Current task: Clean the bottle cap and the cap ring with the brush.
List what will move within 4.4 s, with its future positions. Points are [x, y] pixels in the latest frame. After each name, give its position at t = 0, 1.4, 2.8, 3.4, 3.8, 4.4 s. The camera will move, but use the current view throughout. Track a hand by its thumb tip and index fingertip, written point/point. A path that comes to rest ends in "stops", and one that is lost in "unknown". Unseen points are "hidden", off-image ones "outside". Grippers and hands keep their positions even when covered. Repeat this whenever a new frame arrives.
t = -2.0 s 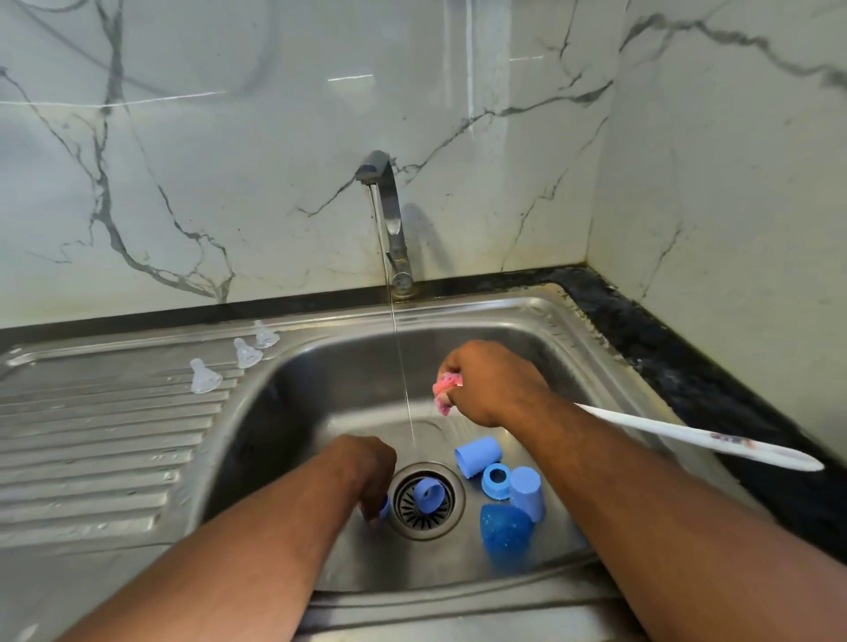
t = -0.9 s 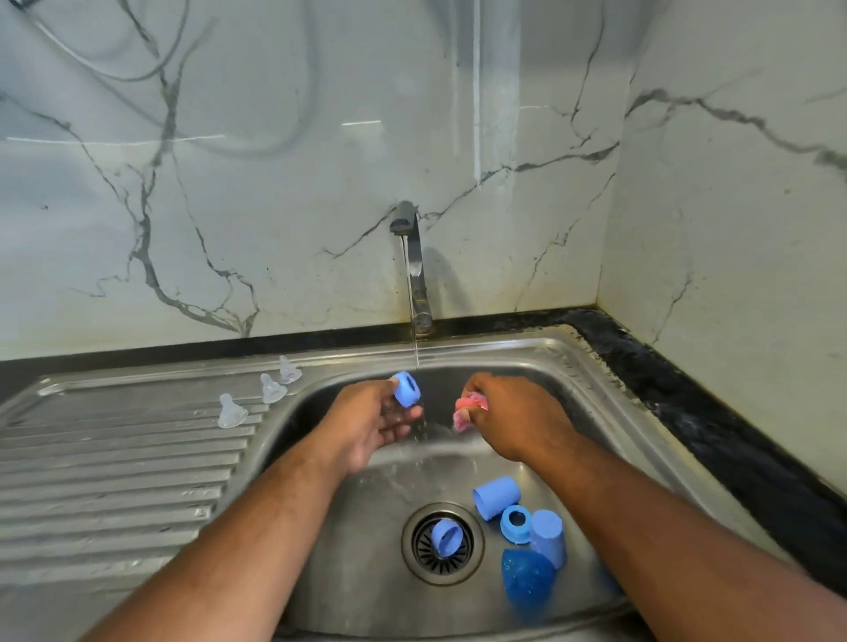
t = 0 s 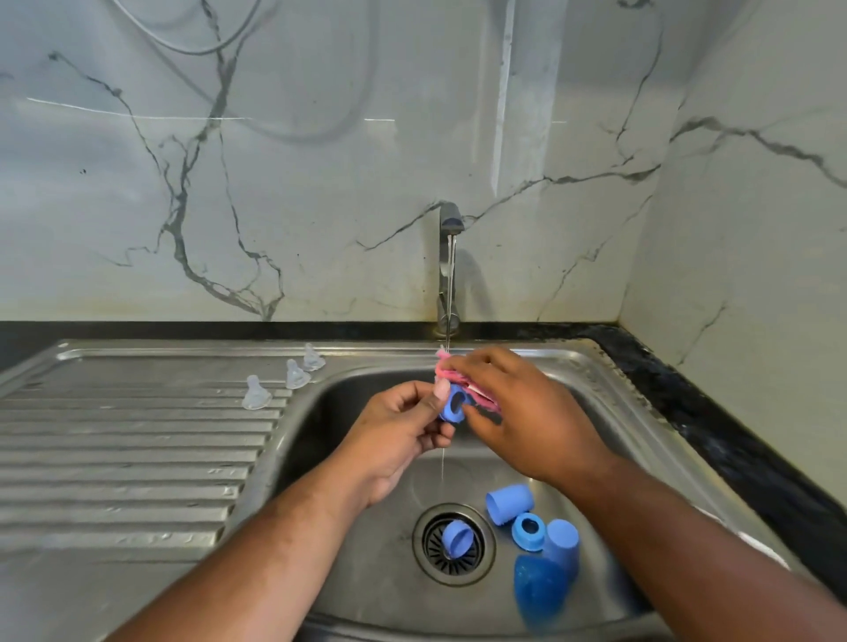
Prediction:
white bottle brush with pink sponge head: [476, 393] [656, 477] [652, 460] [656, 465] [639, 448] [671, 454]
wide blue bottle cap ring: [454, 404] [470, 397] [471, 393] [475, 397] [469, 398] [435, 382]
left hand: [447, 387]/[457, 401] [472, 409]/[479, 403] [472, 407]/[470, 403] [479, 413]/[477, 407] [472, 402]/[474, 403] [424, 369]/[439, 385]
right hand: [465, 405]/[442, 359] [479, 386]/[470, 371] [479, 384]/[472, 362] [482, 389]/[476, 375] [475, 393]/[465, 366] [492, 370]/[482, 348]

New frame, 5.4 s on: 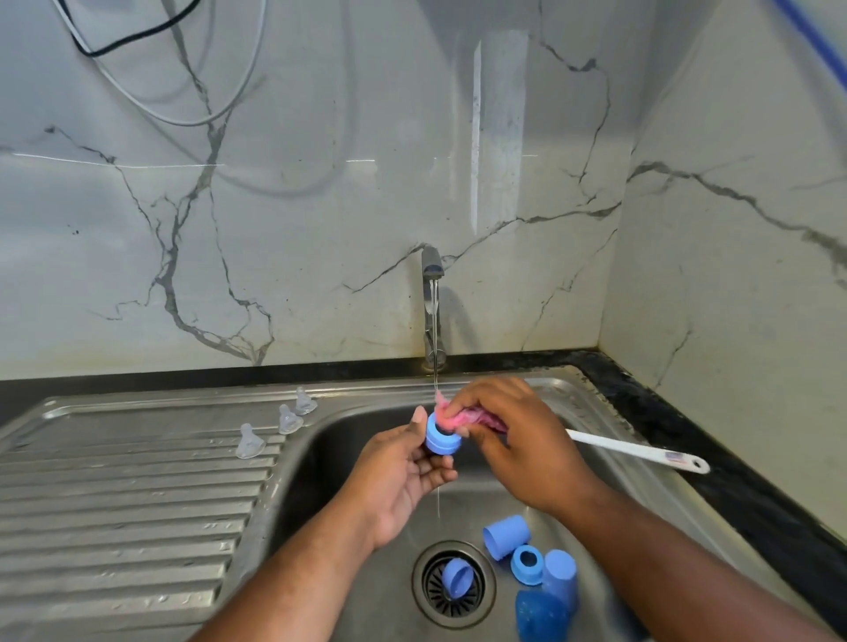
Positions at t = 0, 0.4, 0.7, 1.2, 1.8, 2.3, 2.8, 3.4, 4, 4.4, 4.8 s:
white bottle brush with pink sponge head: [580, 437] [558, 416] [562, 416] [560, 419] [583, 431] [582, 442] [587, 436] [580, 435] [560, 400] [591, 436] [594, 427]
wide blue bottle cap ring: [442, 436] [439, 440] [441, 443] [441, 444] [447, 449] [431, 419] [450, 410] [442, 407] [431, 444] [440, 428] [450, 416]
left hand: [427, 417]/[454, 433] [433, 420]/[458, 428] [431, 421]/[456, 430] [437, 423]/[459, 430] [470, 472]/[443, 421] [448, 442]/[430, 401] [454, 431]/[455, 397] [455, 413]/[460, 408] [432, 406]/[445, 469] [436, 410]/[452, 428] [455, 439]/[451, 403]
right hand: [468, 426]/[449, 414] [458, 435]/[434, 426] [461, 434]/[438, 425] [454, 441]/[433, 432] [459, 436]/[448, 415] [448, 460]/[434, 415] [460, 424]/[451, 404] [456, 420]/[450, 398] [451, 438]/[434, 431] [456, 433]/[448, 425] [467, 437]/[460, 418]

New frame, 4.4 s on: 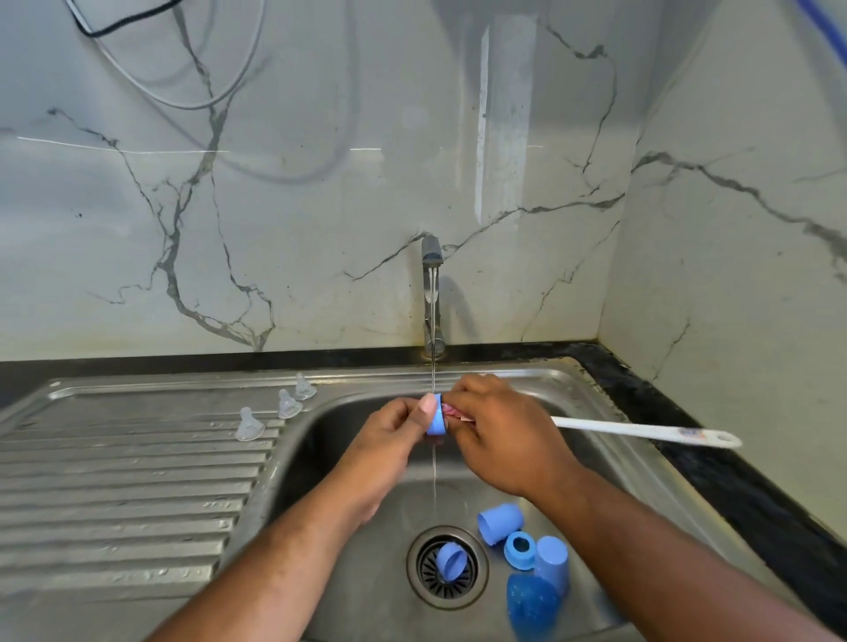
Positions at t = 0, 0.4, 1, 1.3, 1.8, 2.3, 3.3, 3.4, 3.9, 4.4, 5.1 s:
white bottle brush with pink sponge head: [585, 425] [587, 416] [578, 427] [585, 402] [585, 409] [582, 420] [570, 423] [578, 431] [611, 435] [629, 463] [623, 468]
wide blue bottle cap ring: [435, 414] [446, 403] [448, 406] [441, 410] [447, 405] [450, 411] [441, 435] [445, 432] [431, 421] [401, 427] [439, 427]
left hand: [432, 396]/[447, 414] [450, 425]/[447, 390] [456, 425]/[448, 387] [432, 393]/[458, 422] [450, 406]/[457, 410] [457, 426]/[453, 394] [463, 449]/[456, 412] [466, 448]/[457, 415] [448, 438]/[437, 404] [396, 418]/[406, 425] [433, 420]/[441, 420]
right hand: [451, 419]/[444, 411] [462, 423]/[456, 405] [445, 426]/[450, 409] [463, 430]/[451, 415] [463, 430]/[453, 413] [456, 430]/[450, 412] [449, 419]/[428, 404] [454, 415]/[433, 400] [484, 399]/[467, 386] [491, 413]/[479, 414] [488, 421]/[470, 421]

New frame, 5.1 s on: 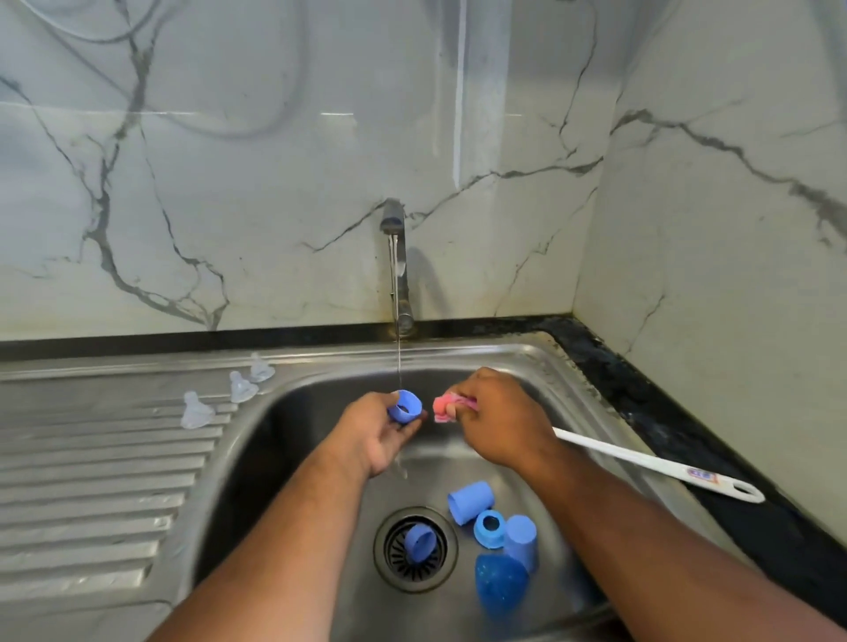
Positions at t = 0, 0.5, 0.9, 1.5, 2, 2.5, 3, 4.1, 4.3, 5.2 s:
wide blue bottle cap ring: [405, 406] [386, 384] [395, 394] [400, 381] [398, 382] [399, 404] [397, 384] [406, 383] [401, 382] [386, 386]
left hand: [399, 400]/[407, 400] [383, 383]/[390, 385] [390, 389]/[399, 389] [392, 385]/[407, 388] [391, 384]/[406, 388] [392, 392]/[406, 399] [401, 380]/[400, 367] [390, 370]/[410, 382] [388, 373]/[401, 382] [406, 397]/[397, 366]
right hand: [455, 399]/[436, 400] [452, 399]/[435, 399] [449, 397]/[434, 393] [447, 398]/[432, 394] [446, 399]/[432, 391] [444, 400]/[431, 393] [444, 402]/[431, 398] [440, 404]/[428, 403] [441, 403]/[428, 402] [436, 398]/[419, 391]

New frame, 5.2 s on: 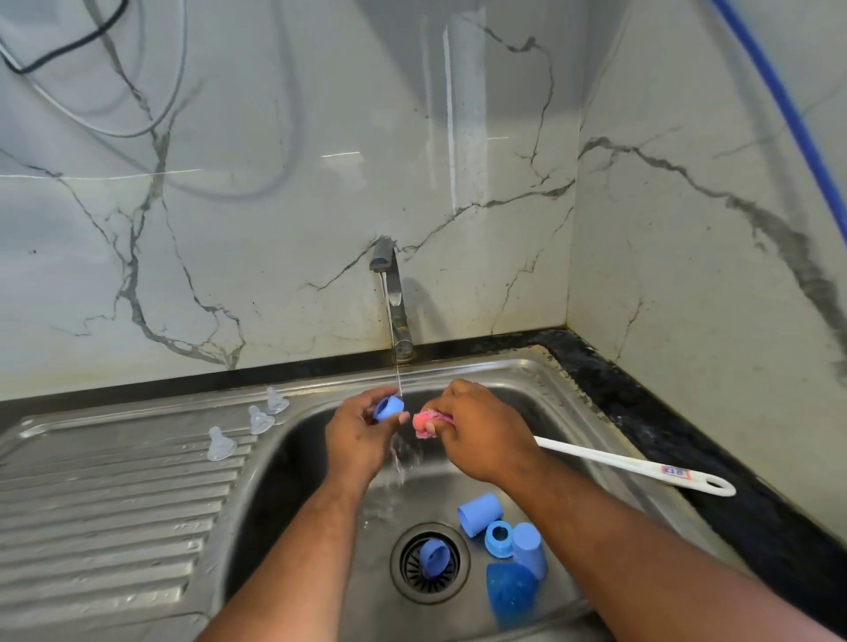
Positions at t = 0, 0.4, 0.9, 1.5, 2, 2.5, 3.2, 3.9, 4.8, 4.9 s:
white bottle brush with pink sponge head: [569, 449] [542, 466] [533, 461] [611, 470] [632, 472] [620, 477] [622, 481] [562, 458] [545, 443] [551, 445]
wide blue bottle cap ring: [389, 409] [279, 438] [197, 475] [192, 483] stops
small periwinkle bottle cap ring: [434, 556] [434, 556] [434, 556] [434, 556] [434, 556] [434, 555] [402, 460] [408, 441] [400, 420] [405, 415]
left hand: [408, 418]/[397, 390] [301, 449]/[288, 424] [219, 486]/[178, 445] [285, 441]/[281, 419] [441, 518]/[421, 499] [436, 541]/[424, 547] [402, 463]/[395, 469] [400, 430]/[409, 425] [390, 391]/[420, 431] [399, 395]/[421, 416]
right hand: [432, 417]/[417, 411] [390, 457]/[377, 453] [393, 465]/[378, 458] [433, 450]/[433, 460] [467, 461]/[474, 464] [460, 457]/[459, 464] [457, 454]/[456, 451] [419, 415]/[404, 406] [398, 439]/[402, 427] [405, 433]/[406, 421]

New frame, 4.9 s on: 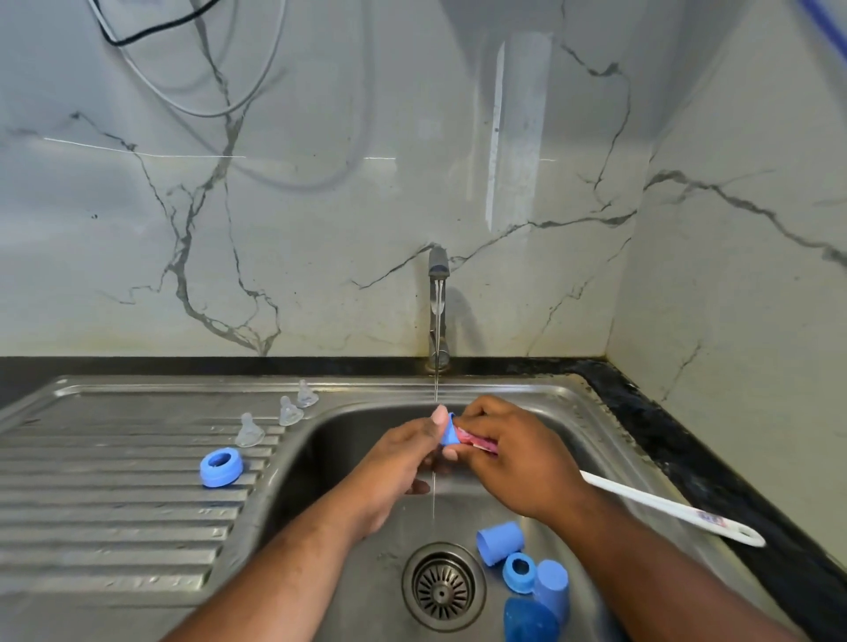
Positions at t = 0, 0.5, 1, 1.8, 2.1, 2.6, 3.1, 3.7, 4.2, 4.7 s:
white bottle brush with pink sponge head: [603, 484] [604, 482] [592, 474] [573, 434] [596, 459] [618, 484] [613, 484] [612, 460] [664, 509] [634, 487]
small periwinkle bottle cap ring: [449, 430] [445, 419] [440, 423] [429, 440] [429, 426] [452, 407] [449, 414] [465, 433] stops
left hand: [447, 408]/[465, 433] [451, 409]/[462, 411] [436, 392]/[467, 417] [431, 403]/[439, 465] [425, 389]/[444, 447] [459, 427]/[452, 391] [459, 422]/[462, 407] [457, 424]/[468, 427] [471, 429]/[473, 449] [475, 429]/[477, 447]
right hand: [447, 449]/[447, 436] [453, 440]/[445, 422] [446, 441]/[439, 423] [460, 447]/[432, 437] [459, 436]/[436, 423] [457, 431]/[459, 424] [453, 438]/[452, 430] [485, 425]/[453, 387] [476, 425]/[469, 418] [483, 427]/[469, 421]

